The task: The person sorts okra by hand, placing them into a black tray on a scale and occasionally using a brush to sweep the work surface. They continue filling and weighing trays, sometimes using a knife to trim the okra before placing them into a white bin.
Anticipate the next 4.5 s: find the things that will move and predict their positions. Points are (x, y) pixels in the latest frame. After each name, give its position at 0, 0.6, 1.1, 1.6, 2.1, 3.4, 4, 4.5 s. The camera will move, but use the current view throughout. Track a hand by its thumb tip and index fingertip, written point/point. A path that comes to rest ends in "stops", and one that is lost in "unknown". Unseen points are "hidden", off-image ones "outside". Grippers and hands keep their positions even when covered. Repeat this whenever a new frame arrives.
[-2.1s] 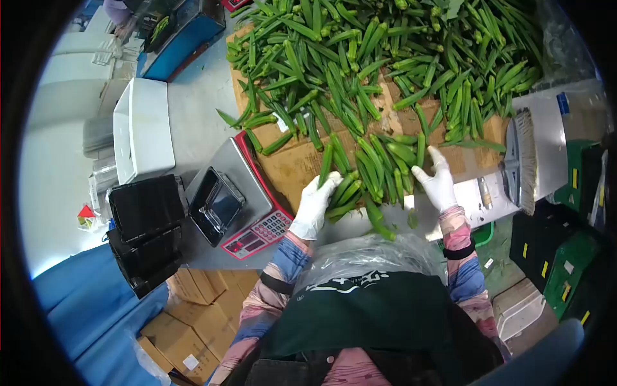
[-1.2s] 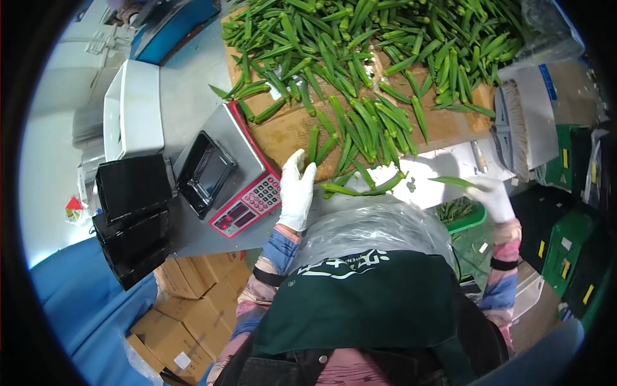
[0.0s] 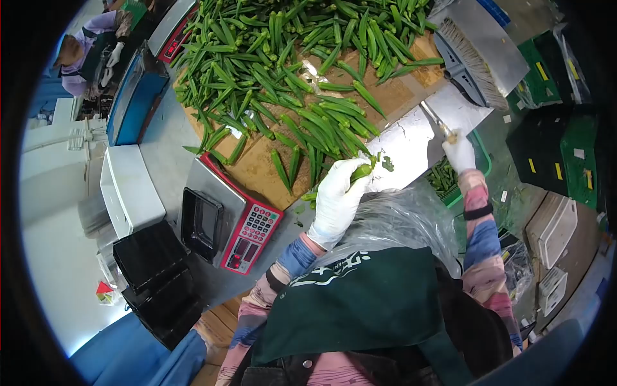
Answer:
knife with wooden handle: (440, 124) (411, 140) (424, 122) stops
bunch of green okra: hidden hidden hidden (283, 159) (255, 185) (295, 200) (283, 198) (305, 156)
left hand: (366, 179)/(364, 163) (273, 140)/(271, 135) (325, 198)/(323, 194) (287, 158)/(276, 157) (256, 172)/(257, 172) (307, 203)/(303, 198) (276, 196)/(279, 175) (308, 162)/(296, 158)
right hand: (444, 141)/(449, 132) (418, 162)/(422, 153) (366, 180)/(362, 170) (323, 125)/(325, 108) (334, 119)/(336, 115) (388, 175)/(376, 161) (317, 158)/(316, 143) (341, 141)/(340, 129)

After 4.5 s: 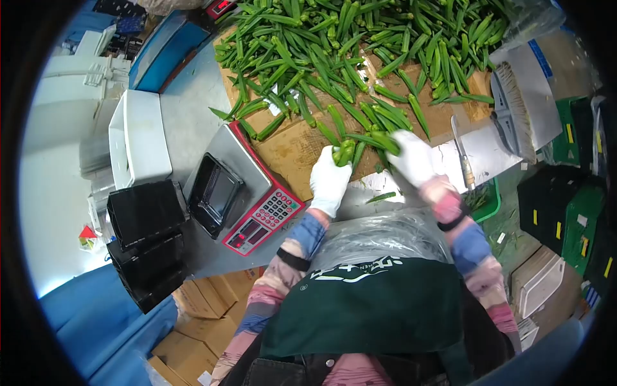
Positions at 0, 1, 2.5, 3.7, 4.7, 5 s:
black plastic tray: (215, 194) (215, 194) (215, 194) (215, 194) (221, 191) (201, 162)
bunch of green okra: (343, 153) (373, 155) (200, 201) (201, 206) (216, 194) (199, 162)
left hand: (348, 161)/(336, 153) (368, 162)/(357, 145) (171, 191)/(185, 178) (192, 222)/(189, 217) (193, 225)/(195, 219) (185, 199)/(182, 199)
right hand: (388, 151)/(391, 138) (391, 115)/(397, 102) (188, 192)/(197, 196) (305, 208)/(299, 208) (303, 210)/(298, 211) (291, 212)/(288, 210)

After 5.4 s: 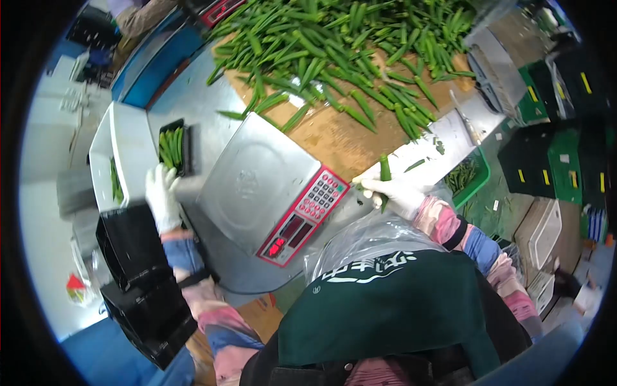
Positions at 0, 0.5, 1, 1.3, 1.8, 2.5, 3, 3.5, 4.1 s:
black plastic tray: hidden hidden (108, 195) (247, 186) (247, 189) stops
bunch of green okra: hidden hidden hidden hidden hidden hidden hidden (388, 113) (400, 103)
single okra pod: (385, 176) (379, 175) (387, 172) (406, 144) hidden hidden hidden hidden hidden
left hand: (159, 172)/(156, 168) (112, 245)/(121, 248) (136, 223)/(134, 222) (271, 213)/(265, 194) (381, 107)/(375, 97) (362, 113)/(363, 110) (387, 93)/(390, 86) (404, 114)/(392, 111) (399, 107)/(398, 96)
right hand: (364, 180)/(356, 183) (363, 176)/(353, 188) (378, 169)/(366, 180) (399, 152)/(394, 150) (423, 104)/(420, 110) (430, 100)/(432, 91) (409, 79)/(408, 73) (420, 106)/(422, 98) (403, 93)/(405, 84)

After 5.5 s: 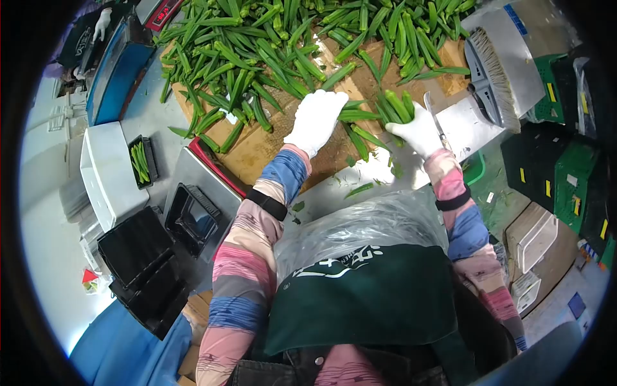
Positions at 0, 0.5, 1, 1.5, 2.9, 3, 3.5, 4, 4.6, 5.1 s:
black plastic tray: (195, 218) (195, 218) (195, 218) (195, 218) (195, 218) (195, 218) (160, 177) (146, 150) stops
bunch of green okra: (355, 114) (329, 157) (164, 231) (169, 257) (169, 257) (169, 257) (153, 187) (144, 153) stops
left hand: (334, 113)/(340, 97) (326, 168)/(328, 138) (161, 227)/(161, 202) (147, 263)/(151, 248) (169, 262)/(172, 253) (169, 256)/(173, 247) (154, 210)/(160, 207) (113, 223)/(106, 218) (108, 268)/(110, 265) (195, 247)/(191, 241)
right hand: (387, 126)/(397, 108) (345, 158)/(337, 143) (174, 232)/(181, 200) (337, 147)/(338, 128) (328, 190)/(324, 184) (323, 194)/(320, 189) (327, 193)/(324, 186) (330, 193)/(327, 186) (360, 146)/(366, 136) (390, 132)/(393, 129)

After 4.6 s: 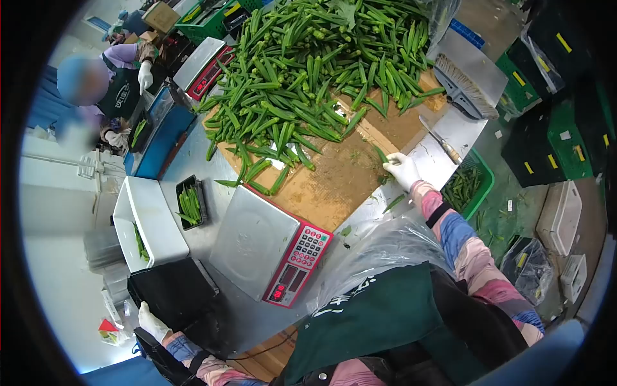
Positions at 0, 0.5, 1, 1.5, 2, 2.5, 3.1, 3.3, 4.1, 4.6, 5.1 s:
knife with wooden handle: (441, 140) (441, 140) (441, 140) (441, 140) (441, 140) (441, 140) (441, 140) (441, 140) (441, 140) (436, 136) (430, 158)
bunch of green okra: hidden hidden hidden hidden hidden hidden hidden hidden (367, 176) (381, 173) (421, 163)
left hand: (139, 303)/(142, 302) (251, 270)/(247, 264) (283, 100)/(271, 95) (321, 75)/(310, 67) (359, 139)/(345, 122) (367, 211)/(363, 183) (360, 189)/(352, 166) (305, 183)/(300, 174) (373, 181)/(370, 165) (387, 164)/(386, 164) (430, 164)/(428, 161)
right hand: (385, 165)/(387, 158) (403, 145)/(405, 145) (417, 83)/(417, 80) (336, 77)/(339, 86) (362, 143)/(360, 146) (408, 140)/(401, 115) (414, 164)/(400, 150) (405, 173)/(401, 171) (397, 161)/(405, 173) (443, 152)/(447, 142) (448, 179)/(445, 162)

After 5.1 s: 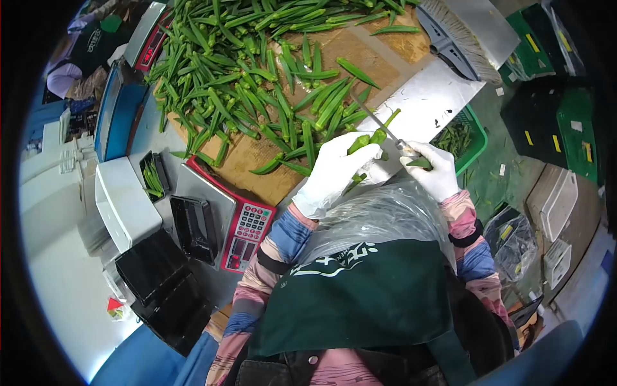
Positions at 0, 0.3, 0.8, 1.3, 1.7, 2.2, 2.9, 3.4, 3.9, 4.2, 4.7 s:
knife with wooden handle: (388, 132) (438, 133) (432, 88) stops
bunch of green okra: (364, 147) (338, 134) (336, 98) (236, 130) (270, 116) (238, 130) (252, 142) (273, 137) (247, 169) (248, 173) (237, 193)
left hand: (375, 152)/(377, 143) (338, 137)/(348, 128) (334, 108)/(324, 97) (232, 120)/(244, 111) (282, 118)/(276, 114) (250, 127)/(252, 118) (272, 140)/(265, 136) (288, 142)/(276, 134) (260, 171)/(247, 166) (262, 174)/(248, 168) (252, 190)/(238, 185)
right hand: (407, 165)/(405, 143) (439, 143)/(440, 134) (377, 74)/(375, 62) (333, 74)/(331, 61) (339, 78)/(340, 72) (434, 140)/(428, 133) (341, 92)/(330, 85) (354, 95)/(353, 82) (392, 153)/(392, 139) (385, 133)/(379, 120) (346, 172)/(346, 160)

